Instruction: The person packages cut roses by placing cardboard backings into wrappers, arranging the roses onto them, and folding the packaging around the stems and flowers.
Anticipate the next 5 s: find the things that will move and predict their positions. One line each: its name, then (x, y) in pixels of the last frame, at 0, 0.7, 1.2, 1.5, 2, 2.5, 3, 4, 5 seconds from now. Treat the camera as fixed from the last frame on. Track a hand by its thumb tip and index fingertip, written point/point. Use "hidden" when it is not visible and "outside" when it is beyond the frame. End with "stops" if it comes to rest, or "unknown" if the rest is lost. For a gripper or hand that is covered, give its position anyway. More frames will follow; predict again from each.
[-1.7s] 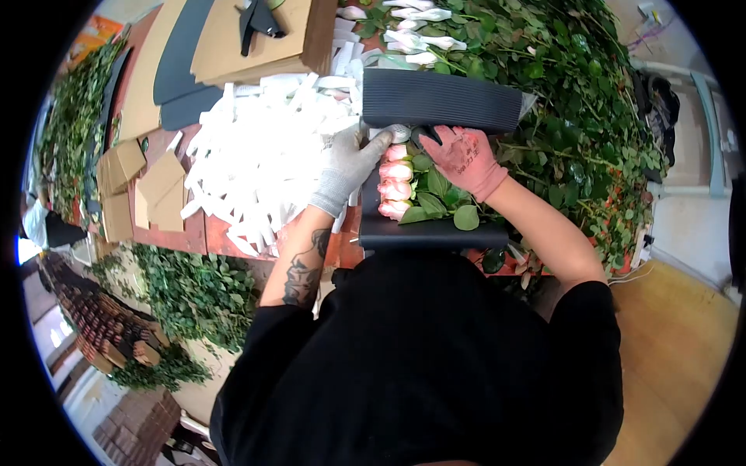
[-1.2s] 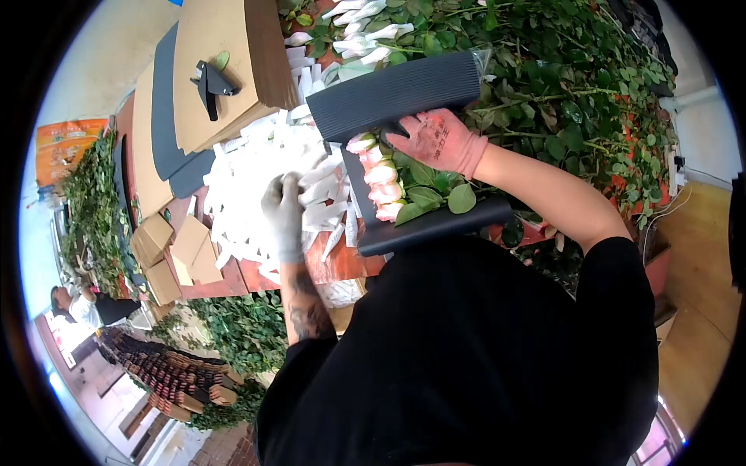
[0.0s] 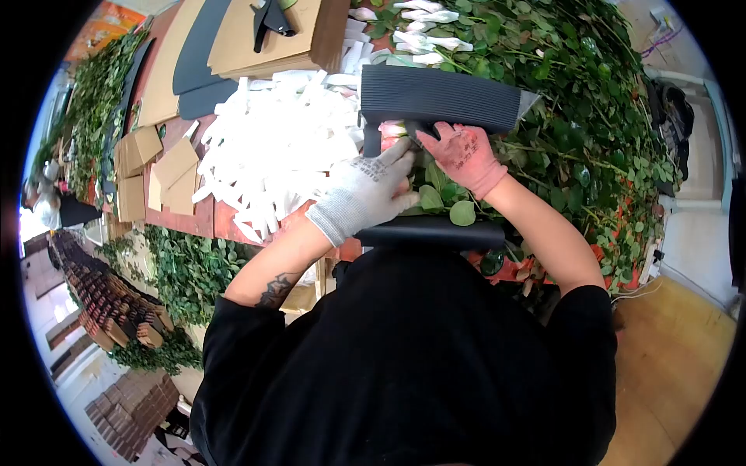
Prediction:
small brown cardboard rectangle: (176, 162) (176, 162) (176, 162) (176, 162) (176, 162) (167, 174) (356, 165) (407, 173) (397, 166)
smooth black paper sheet: (434, 233) (434, 233) (414, 257) (410, 221) (419, 166) (428, 143) (436, 183) (433, 172) (431, 148)
left hand: (413, 197)/(405, 152) (375, 162)/(395, 153) (357, 272)/(355, 275) (331, 223)/(340, 196) (384, 130)/(377, 110) (179, 176)/(165, 149) (322, 189)/(367, 163) (368, 141)/(361, 154) (397, 241)/(392, 200)
right hand: (434, 147)/(416, 134) (469, 169)/(463, 138) (472, 294)/(471, 244) (473, 257)/(469, 222) (436, 191)/(419, 156) (448, 194)/(434, 161) (419, 183)/(402, 132) (421, 159)/(422, 164) (418, 166)/(424, 136)

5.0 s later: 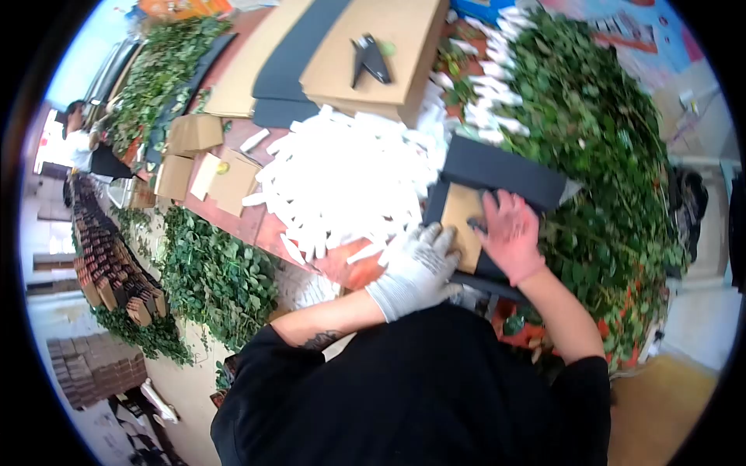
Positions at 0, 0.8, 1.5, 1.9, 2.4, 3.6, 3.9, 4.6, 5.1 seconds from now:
black stapler: (369, 58) (383, 103) (397, 155) (419, 152) (331, 65) (372, 48) stops
smooth black paper sheet: (490, 216) (502, 239) stops
left hand: (454, 287)/(456, 252) (368, 72)/(375, 54) (395, 159)/(371, 127) (419, 139)/(410, 119) (382, 65)/(394, 35) (399, 58)/(398, 40) stops
right hand: (478, 228)/(489, 204) (463, 270)/(465, 227) (465, 265)/(467, 224) (463, 267)/(467, 225) (465, 270)/(467, 223) (551, 50)/(551, 31) (567, 41)/(565, 33) (569, 127)/(560, 111) (561, 95)/(549, 71)

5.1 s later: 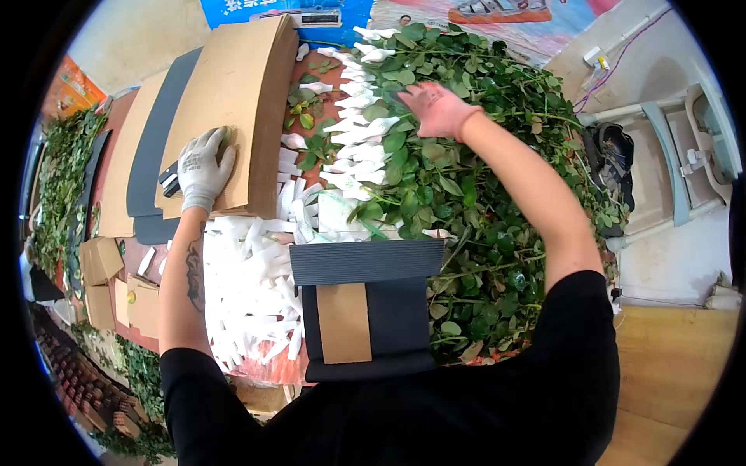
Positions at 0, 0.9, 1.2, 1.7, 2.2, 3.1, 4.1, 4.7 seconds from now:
bunch of roses with white foam sleeves: hidden (476, 93) (629, 73) hidden (693, 150) (664, 152) (442, 357) (378, 335)
left hand: (230, 147)/(222, 129) (456, 75)/(460, 56) (390, 143)/(386, 126) (403, 115)/(389, 108) (378, 127)/(371, 118) (363, 122)/(357, 113) (255, 282)/(263, 240) (307, 351)/(314, 312)
right hand: (425, 118)/(406, 92) (485, 93)/(490, 48) (643, 72)/(654, 58) unknown

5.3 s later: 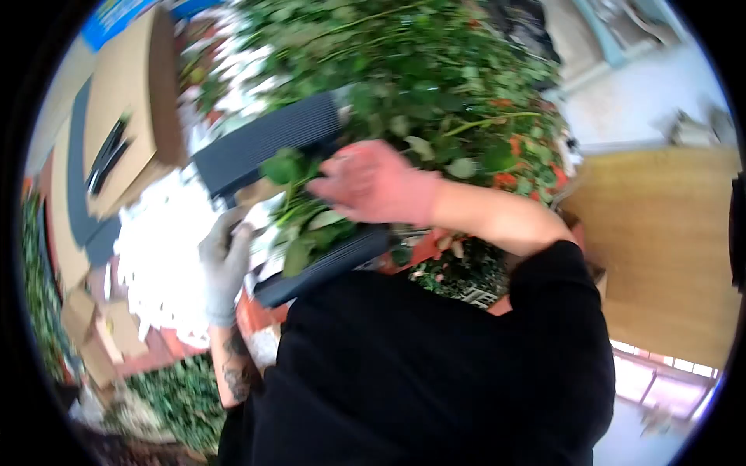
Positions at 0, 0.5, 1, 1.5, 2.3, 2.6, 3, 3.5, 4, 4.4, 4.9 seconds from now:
bunch of roses with white foam sleeves: (312, 207) (317, 192) (307, 191) (301, 193) (329, 163) (366, 159) (371, 154) (369, 145) (410, 101) (340, 57) (341, 169)
single long-stemmed pink rose: hidden hidden hidden hidden (460, 206) (658, 121) (590, 128) (427, 255) (470, 296) (685, 219) (690, 172)
white foam net sleeve: hidden hidden hidden hidden (417, 226) (693, 125) (635, 86) (370, 315) (437, 356) (704, 257) (706, 168)
left hand: (247, 225)/(250, 211) (254, 234)/(241, 201) (278, 255)/(268, 229) (298, 277)/(297, 248) (299, 222)/(302, 192) (303, 209)/(312, 178) (305, 203)/(315, 170) (356, 175)/(350, 156) (386, 116)/(383, 101) (278, 134)/(281, 97) (294, 197)/(289, 169)
right hand: (345, 201)/(333, 180) (381, 185)/(368, 153) (341, 194)/(317, 177) (343, 205)/(319, 188) (464, 210)/(461, 167) (641, 128)/(640, 105) (572, 163)/(579, 120) (452, 256)/(415, 238) (497, 288)/(477, 279) (691, 221)/(694, 216) (685, 185)/(704, 174)

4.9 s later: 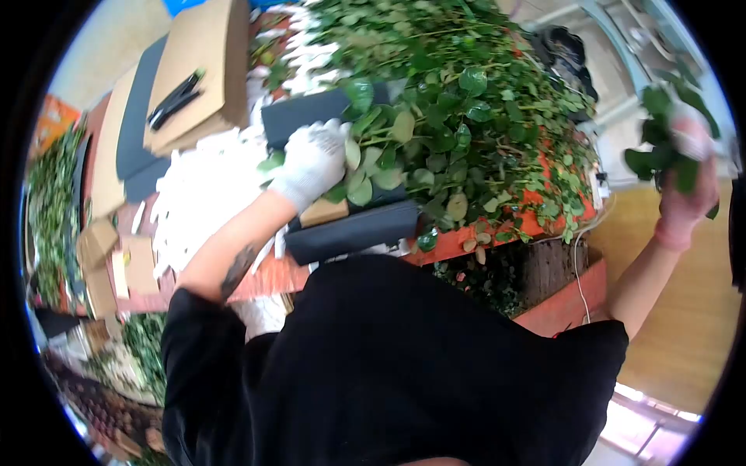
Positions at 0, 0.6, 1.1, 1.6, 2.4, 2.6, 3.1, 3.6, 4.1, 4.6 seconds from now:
bunch of roses with white foam sleeves: (379, 146) (299, 170) (301, 169) (310, 169) (313, 167) (321, 158) (591, 41) (696, 126) (337, 158) (324, 152)
single long-stemmed pink rose: (676, 140) (359, 200) (353, 218) (360, 213) (356, 213) (357, 207) (371, 206) (365, 208) (365, 208) (351, 206)
white foam net sleeve: (690, 132) (313, 211) hidden hidden hidden hidden hidden hidden (335, 213) (315, 212)
left hand: (336, 158)/(336, 134) (253, 205)/(244, 187) (323, 245)/(321, 220) (328, 236)/(324, 209) (330, 233)/(328, 213) (330, 233)/(327, 215) (329, 232)/(330, 213) (330, 233)/(329, 214) (325, 236)/(324, 214) (300, 216)/(299, 214)
right hand: (675, 155)/(688, 136) (373, 191)/(354, 186) (336, 202)/(316, 178) (336, 193)/(310, 147) (326, 186)/(303, 153) (331, 177)/(310, 149) (603, 38)/(603, 21) (684, 117)/(688, 101) (358, 172)/(336, 141) (352, 207)/(336, 188)

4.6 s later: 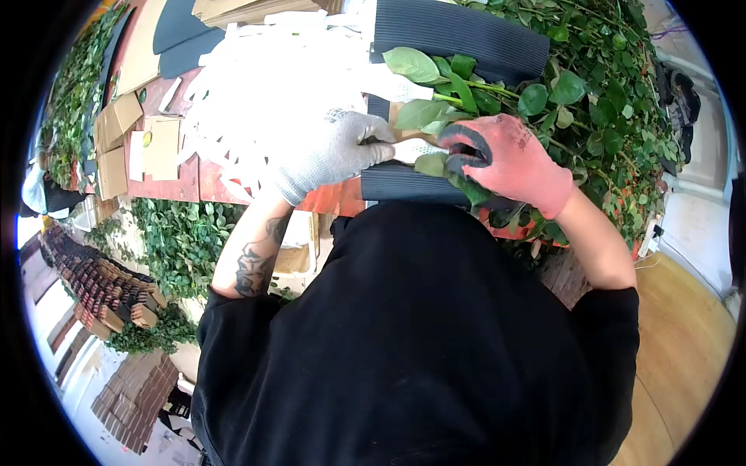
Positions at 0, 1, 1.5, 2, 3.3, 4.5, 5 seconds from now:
bunch of roses with white foam sleeves: (455, 87) (455, 87) (455, 87) (456, 88) (450, 103) (444, 85) (445, 91)
single long-stemmed pink rose: (449, 155) (431, 155) (439, 157) stops
white foam net sleeve: (410, 150) (379, 152) hidden hidden hidden hidden hidden
white foam net sleeve: hidden hidden hidden (405, 98) (376, 117) hidden hidden
white foam net sleeve: hidden hidden hidden (417, 52) (420, 78) (396, 105) (408, 107)
left hand: (390, 149)/(388, 144) (345, 145)/(344, 144) (413, 193)/(420, 164) (407, 188)/(418, 166) (336, 116)/(335, 107) (422, 171)/(414, 147) (387, 113)/(393, 88)
right hand: (460, 166)/(450, 134) (453, 161)/(428, 133) (458, 160)/(444, 125) (469, 96)/(471, 60) (450, 142)/(441, 107) (452, 127)/(432, 95) (467, 129)/(448, 98)

